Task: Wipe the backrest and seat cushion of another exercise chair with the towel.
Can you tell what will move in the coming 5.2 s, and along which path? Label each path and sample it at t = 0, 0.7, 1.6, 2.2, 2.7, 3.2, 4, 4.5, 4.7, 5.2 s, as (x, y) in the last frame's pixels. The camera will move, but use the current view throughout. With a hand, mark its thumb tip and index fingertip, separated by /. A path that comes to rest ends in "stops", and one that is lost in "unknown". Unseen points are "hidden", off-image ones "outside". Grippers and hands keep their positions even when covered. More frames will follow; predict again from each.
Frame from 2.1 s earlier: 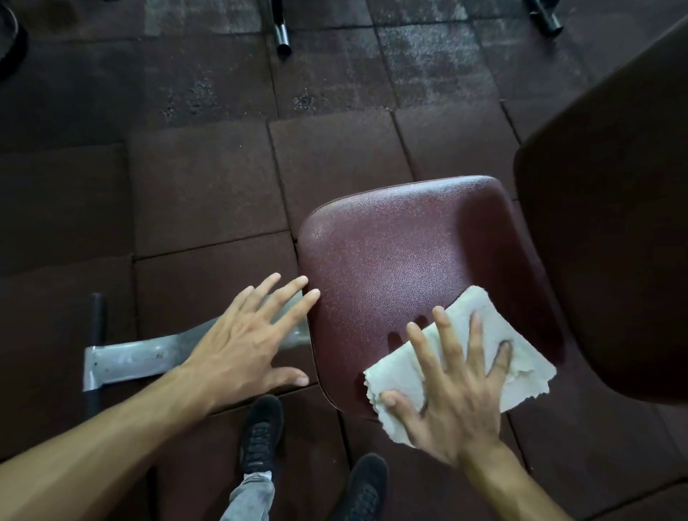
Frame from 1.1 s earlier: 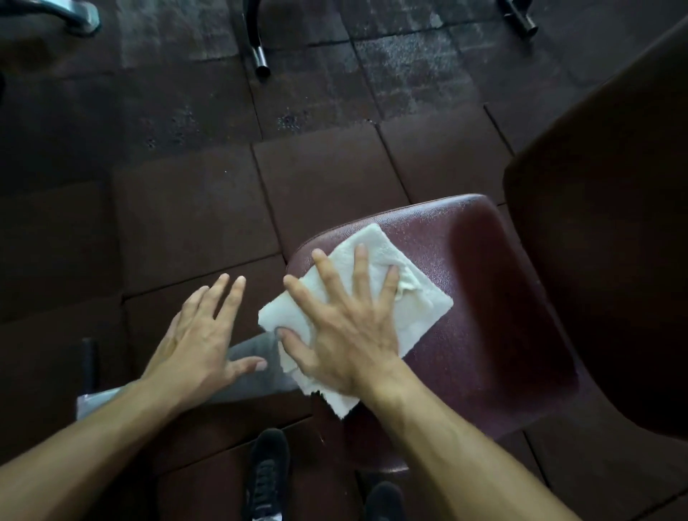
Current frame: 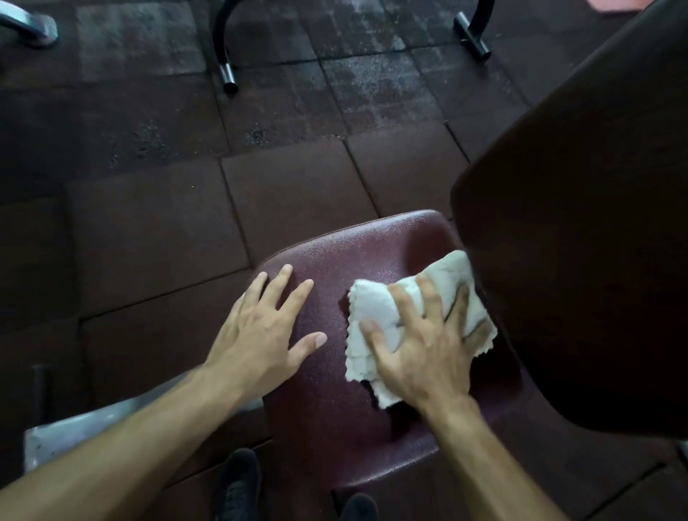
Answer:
white towel: (419, 322) (386, 364) (406, 374) (432, 316) (479, 398) (402, 356) (408, 357) (420, 356) (473, 383) hidden
left hand: (326, 327)/(308, 273) (359, 363)/(321, 358) (368, 387)/(318, 365) (386, 344)/(367, 316) (398, 367)/(385, 350) (343, 308)/(317, 305) (277, 319)/(269, 303) (279, 375)/(278, 349) (296, 423)/(295, 375) unknown
right hand: (363, 321)/(388, 289) (434, 349)/(450, 337) (470, 351)/(471, 312) (483, 313)/(473, 292) (530, 344)/(530, 294) (436, 304)/(445, 267) (342, 348)/(364, 313) (382, 349)/(393, 326) (427, 379)/(432, 346) unknown

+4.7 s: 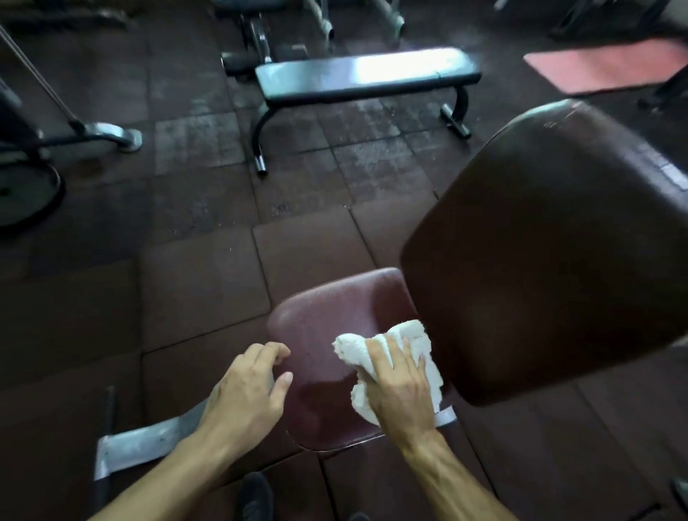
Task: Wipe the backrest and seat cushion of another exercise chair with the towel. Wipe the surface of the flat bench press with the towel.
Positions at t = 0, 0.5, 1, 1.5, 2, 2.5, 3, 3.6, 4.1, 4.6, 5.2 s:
white towel: (392, 371) outside hidden hidden hidden outside outside outside outside (496, 14) (461, 61)
left hand: (290, 374)/(290, 352) (326, 231)/outside unknown
right hand: (366, 368)/(371, 350) (539, 140)/outside unknown

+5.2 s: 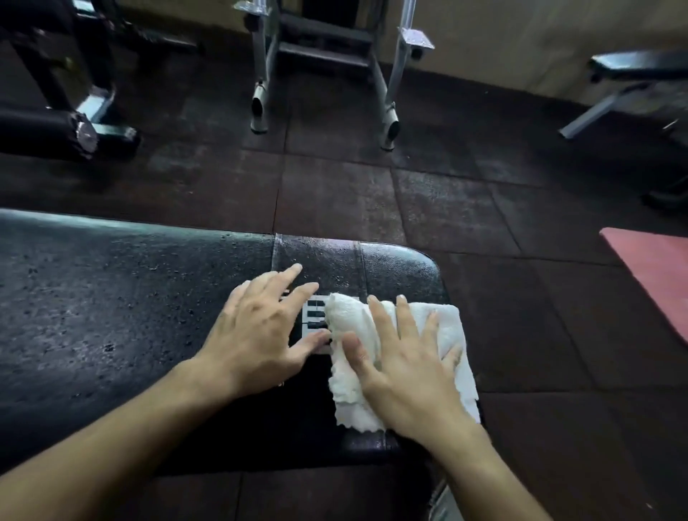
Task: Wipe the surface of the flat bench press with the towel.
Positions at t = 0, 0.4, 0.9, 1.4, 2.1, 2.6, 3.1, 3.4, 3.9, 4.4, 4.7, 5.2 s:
white towel: (400, 360) (400, 370) (435, 374) (401, 370) (407, 372) (396, 323) (390, 319) (399, 354) (400, 359) (403, 380) (407, 367) (413, 343)
left hand: (332, 330)/(318, 281) (382, 330)/(353, 313) (382, 321)/(368, 311) (344, 302)/(340, 281) (306, 334)/(308, 277) (278, 312)/(268, 258) (281, 320)/(268, 262) stops
right hand: (348, 335)/(371, 293) (423, 321)/(426, 315) (480, 328)/(486, 306) (396, 333)/(413, 303) (348, 365)/(378, 308) (345, 315)/(369, 271) (338, 315)/(361, 271) (342, 347)/(364, 294) (341, 354)/(368, 301) (344, 377)/(374, 320) (351, 361)/(382, 307) (361, 336)/(391, 290)

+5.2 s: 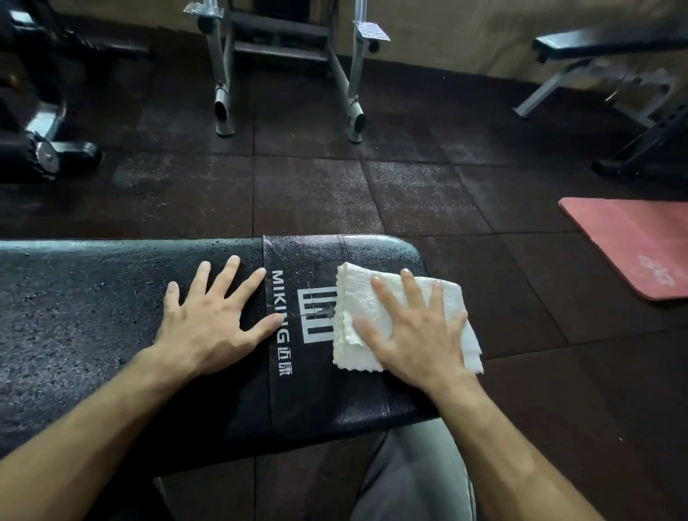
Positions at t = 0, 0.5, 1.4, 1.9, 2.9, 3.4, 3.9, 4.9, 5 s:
white towel: (404, 320) (392, 314) (376, 268) (376, 251) (376, 302) (360, 297) (344, 290) (324, 259) (322, 253)
left hand: (281, 315)/(260, 264) (280, 316)/(262, 265) (281, 315)/(260, 263) (279, 314)/(260, 263) (280, 315)/(262, 263) (273, 315)/(254, 262) (258, 306)/(236, 255) (257, 300)/(237, 249) (253, 301)/(237, 250)
right hand: (357, 320)/(378, 276) (344, 322)/(361, 274) (330, 268)/(347, 231) (341, 248)/(357, 223) (335, 319)/(346, 269) (317, 315)/(330, 265) (302, 309)/(316, 260) (280, 265)/(298, 227) (277, 253)/(294, 222)

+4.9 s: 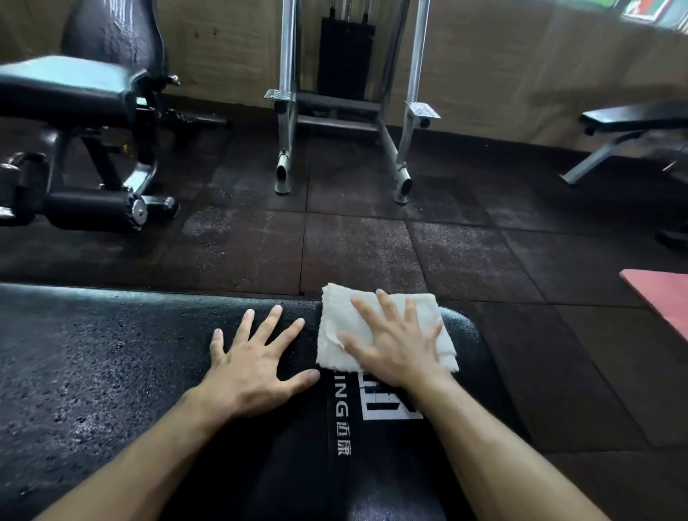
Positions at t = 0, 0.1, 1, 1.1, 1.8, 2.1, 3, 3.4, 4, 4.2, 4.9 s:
white towel: (384, 331) (381, 324) (383, 345) (385, 361) (395, 447) (387, 458) (323, 500) (291, 501) (281, 449) (277, 437) (292, 349)
left hand: (318, 371)/(301, 315) (314, 371)/(301, 315) (308, 370)/(299, 317) (307, 372)/(299, 320) (291, 415)/(281, 354) (269, 455)/(254, 376) (214, 471)/(231, 385) (152, 491)/(182, 391) (152, 445)/(157, 363) (152, 450)/(157, 365) (177, 399)/(179, 331)
right hand: (341, 334)/(358, 295) (338, 322)/(354, 290) (339, 350)/(354, 308) (343, 374)/(358, 328) (337, 465)/(356, 393) (326, 484)/(342, 411) (250, 506)/(296, 430) (212, 509)/(262, 434) (209, 457)/(252, 383) (207, 454)/(249, 381) (236, 357)/(268, 312)

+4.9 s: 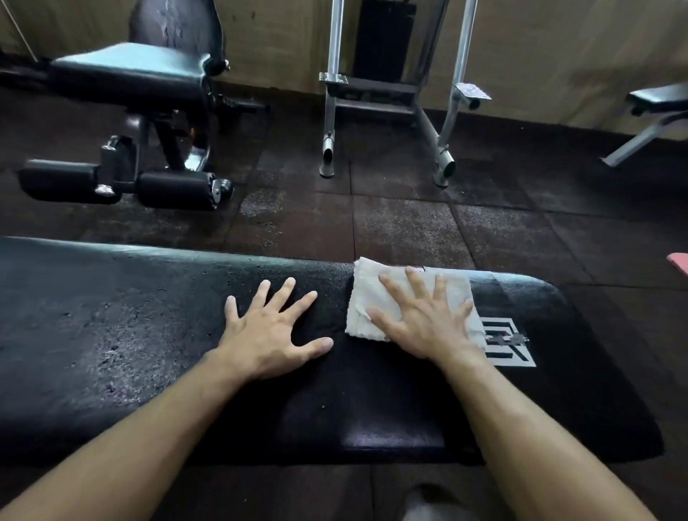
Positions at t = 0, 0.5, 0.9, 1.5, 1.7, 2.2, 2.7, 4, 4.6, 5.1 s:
white towel: (414, 305) (409, 292) (407, 282) (413, 328) (415, 368) (398, 396) (373, 381) (337, 327) (340, 305) (337, 282)
left hand: (332, 341)/(314, 288) (333, 337)/(317, 285) (333, 338)/(318, 284) (326, 322)/(318, 287) (314, 334)/(308, 296) (274, 375)/(267, 318) (261, 397)/(255, 331) (240, 360)/(234, 301) (243, 362)/(237, 303) (244, 356)/(238, 297)
right hand: (368, 310)/(383, 275) (366, 297)/(383, 266) (365, 278)/(380, 256) (369, 338)/(387, 296) (364, 382)/(384, 327) (341, 411)/(359, 350) (312, 390)/(337, 333) (279, 336)/(305, 291) (291, 317)/(312, 278) (291, 289)/(310, 256)

